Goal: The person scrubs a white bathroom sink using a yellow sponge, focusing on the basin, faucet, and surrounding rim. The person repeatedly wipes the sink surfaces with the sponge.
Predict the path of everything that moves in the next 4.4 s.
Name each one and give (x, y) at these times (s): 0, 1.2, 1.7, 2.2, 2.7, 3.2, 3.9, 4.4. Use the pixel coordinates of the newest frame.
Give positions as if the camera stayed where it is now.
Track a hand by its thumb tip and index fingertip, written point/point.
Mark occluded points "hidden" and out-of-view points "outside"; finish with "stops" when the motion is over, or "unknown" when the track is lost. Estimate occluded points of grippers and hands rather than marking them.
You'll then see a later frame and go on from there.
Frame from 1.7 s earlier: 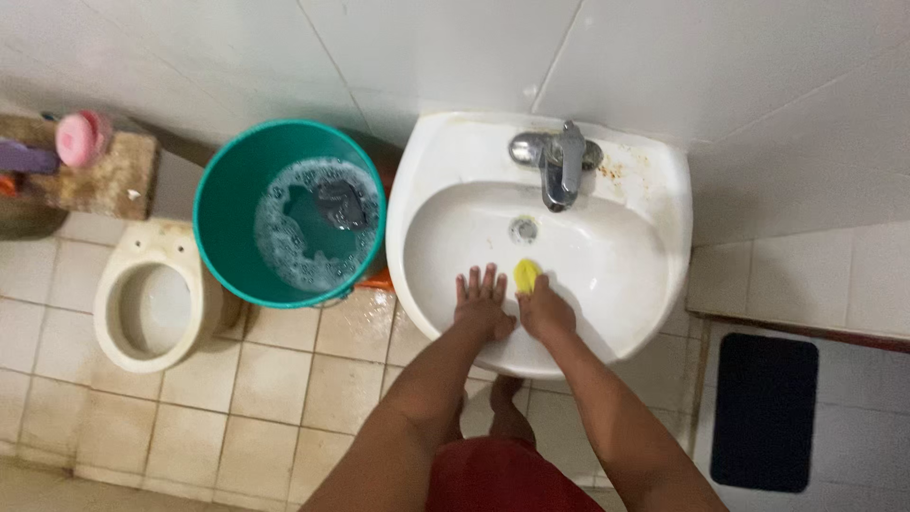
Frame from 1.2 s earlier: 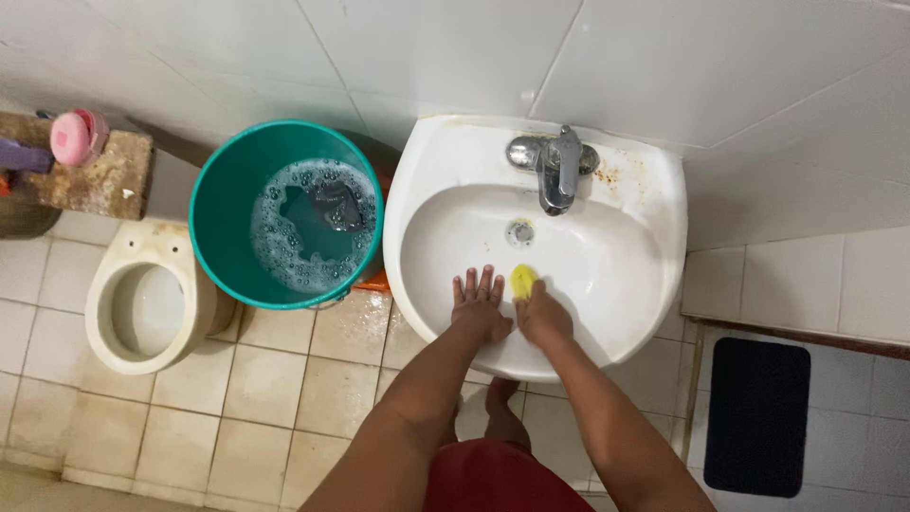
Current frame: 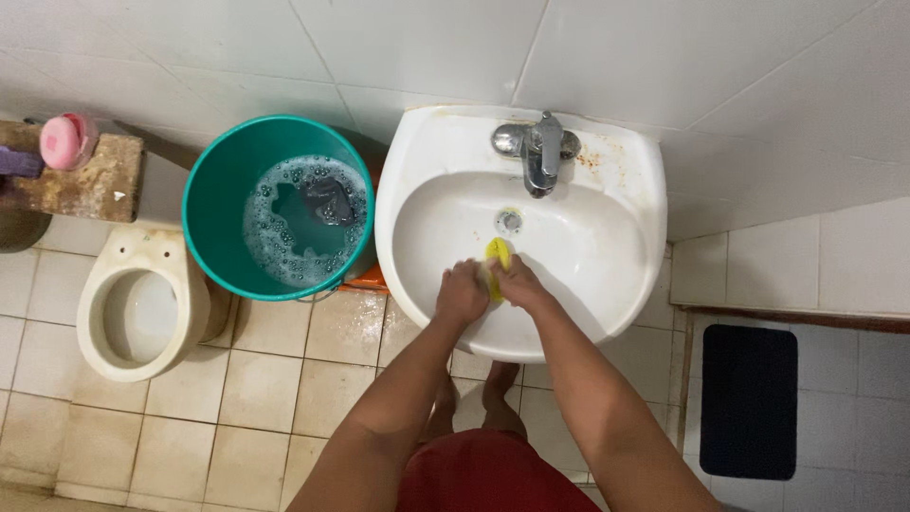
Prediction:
yellow sponge: (496, 266) (468, 263) (470, 265) (466, 260) (455, 248) (445, 249) (473, 263) (487, 254)
left hand: (487, 279)/(481, 263) (484, 291)/(471, 245) (489, 294)/(475, 248) (478, 282)/(470, 241) (463, 271)/(461, 233) (452, 273)/(451, 234) (480, 284)/(473, 244) (497, 295)/(492, 240)
right hand: (493, 259)/(502, 265) (493, 308)/(514, 276) stops

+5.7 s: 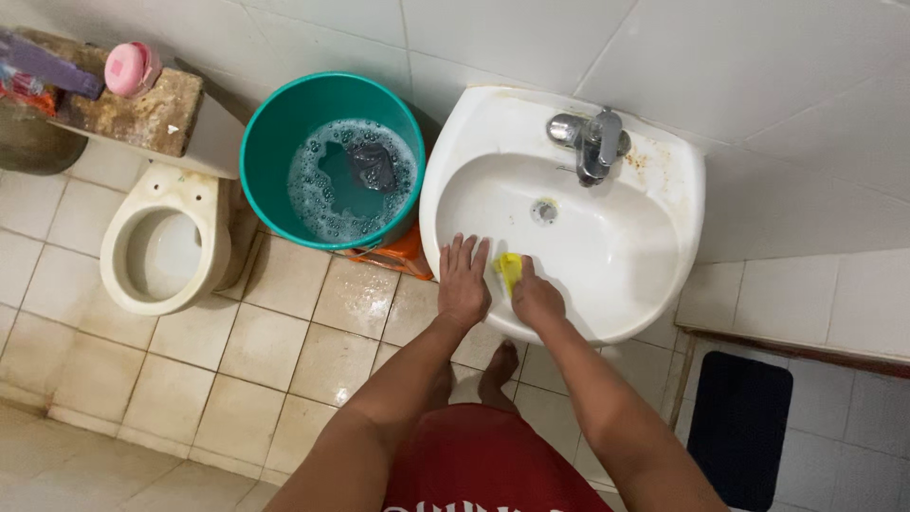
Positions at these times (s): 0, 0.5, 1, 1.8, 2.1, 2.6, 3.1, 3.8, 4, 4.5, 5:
yellow sponge: (510, 269) (524, 283) (541, 286) (497, 276) (552, 290) (560, 288) (573, 291) (501, 278) (542, 286) (501, 276) (470, 272)
left hand: (477, 274)/(483, 239) (475, 277)/(487, 237) (475, 277)/(483, 236) (492, 279)/(489, 240) (479, 282)/(487, 240) (482, 273)/(481, 243) (481, 280)/(476, 243) (487, 298)/(485, 268) (482, 296)/(481, 268) (474, 253)/(460, 223) (448, 234)/(435, 208)
right hand: (518, 283)/(528, 256) (531, 292)/(541, 265) (546, 297)/(554, 267) (502, 292)/(511, 263) (551, 293)/(568, 273) (547, 294)/(576, 271) (562, 303)/(589, 276) (494, 295)/(517, 265) (533, 298)/(560, 274) (490, 281)/(514, 257) (457, 284)/(475, 248)

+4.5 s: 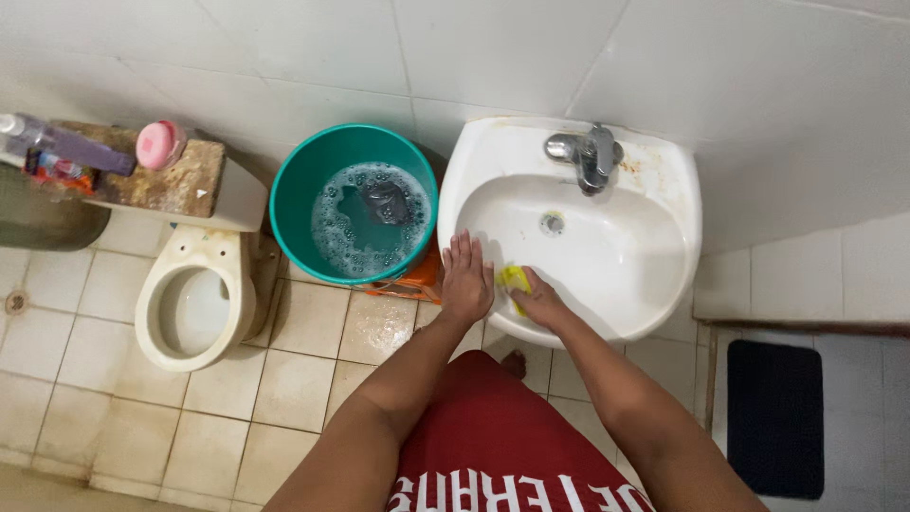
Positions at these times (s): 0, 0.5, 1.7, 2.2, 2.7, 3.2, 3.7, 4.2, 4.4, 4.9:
yellow sponge: (516, 283) (488, 281) (455, 224) (459, 207) (476, 174) (481, 182) (470, 195) (482, 186) (500, 162) (487, 159)
left hand: (489, 263)/(473, 237) (465, 247)/(449, 226) (464, 228)/(439, 211) (462, 228)/(433, 209) (468, 249)/(444, 215) (460, 242)/(448, 201) (468, 240)/(449, 198) (473, 226)/(458, 179) (477, 229)/(459, 176) (478, 218)/(465, 172)
right hand: (507, 288)/(526, 264) (478, 293)/(489, 258) (462, 246)/(463, 228) (461, 224)/(462, 198) (472, 189)/(481, 161) (474, 194)/(492, 167) (468, 211)/(476, 186) (480, 202)/(488, 174) (492, 175)/(508, 151) (481, 171)/(501, 149)

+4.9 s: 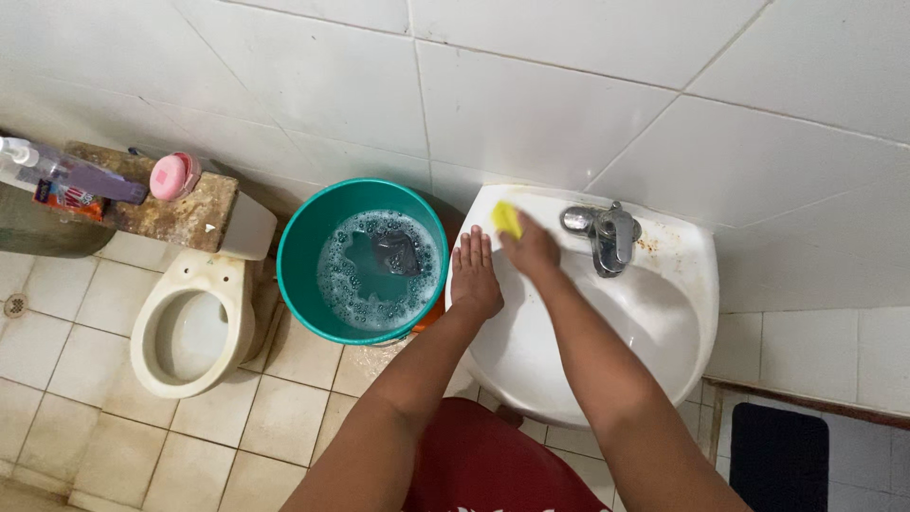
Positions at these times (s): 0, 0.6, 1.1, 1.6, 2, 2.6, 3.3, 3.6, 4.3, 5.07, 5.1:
yellow sponge: (506, 219) (507, 203) (491, 196) (497, 191) (527, 204) (529, 240) (543, 221) (543, 236) (548, 220) stops
left hand: (492, 280)/(482, 233) (499, 288)/(481, 237) (496, 306)/(481, 254) (492, 308)/(483, 254) (505, 303)/(485, 252) (514, 299)/(505, 234) (529, 299)/(521, 235) (529, 301)/(522, 233) (532, 305)/(525, 234) (559, 237)/(553, 248) (561, 238)/(553, 250)
right hand: (499, 232)/(521, 209) (501, 219)/(514, 193) (485, 212)/(494, 184) (494, 208)/(504, 181) (518, 218)/(535, 192) (521, 253)/(539, 224) (533, 233)/(549, 209) (535, 249)/(556, 226) (539, 234)/(560, 213) (552, 251)/(560, 233) (551, 254)/(557, 238)

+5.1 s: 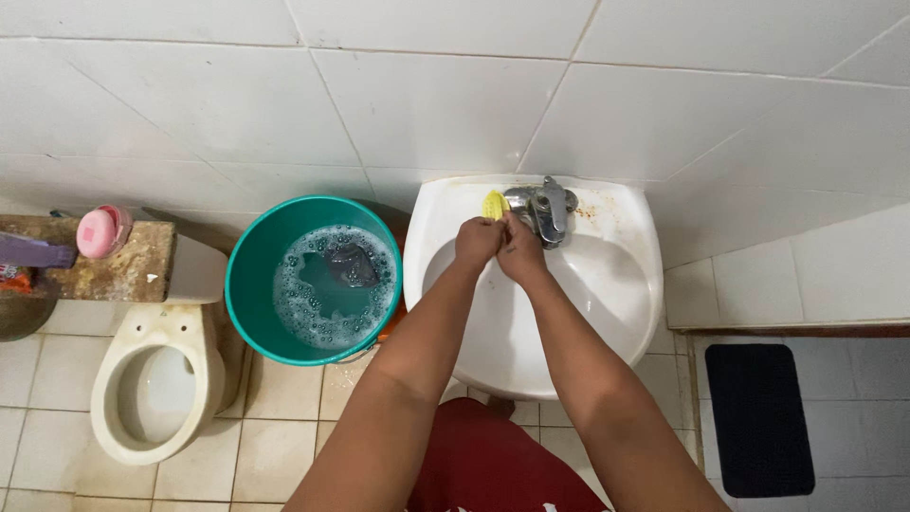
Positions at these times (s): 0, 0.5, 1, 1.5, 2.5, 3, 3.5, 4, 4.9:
yellow sponge: (495, 208) (502, 211) (503, 197) (512, 209) (508, 210) (508, 199) (505, 197) (510, 198) (509, 205)
left hand: (503, 219)/(500, 233) (504, 212)/(488, 203) (507, 205)/(494, 181) (514, 226)/(503, 198) (501, 217)/(497, 193) (505, 206)/(500, 183) (501, 200)/(496, 179) (505, 200)/(501, 179) (494, 194)/(505, 187)
right hand: (498, 237)/(501, 220) (529, 243)/(586, 213) (526, 233)/(550, 229) (526, 235)/(548, 229) (524, 243)/(547, 233) (523, 241)/(545, 234) (524, 241)/(545, 235) (524, 240)/(546, 231) (512, 281)/(547, 227)

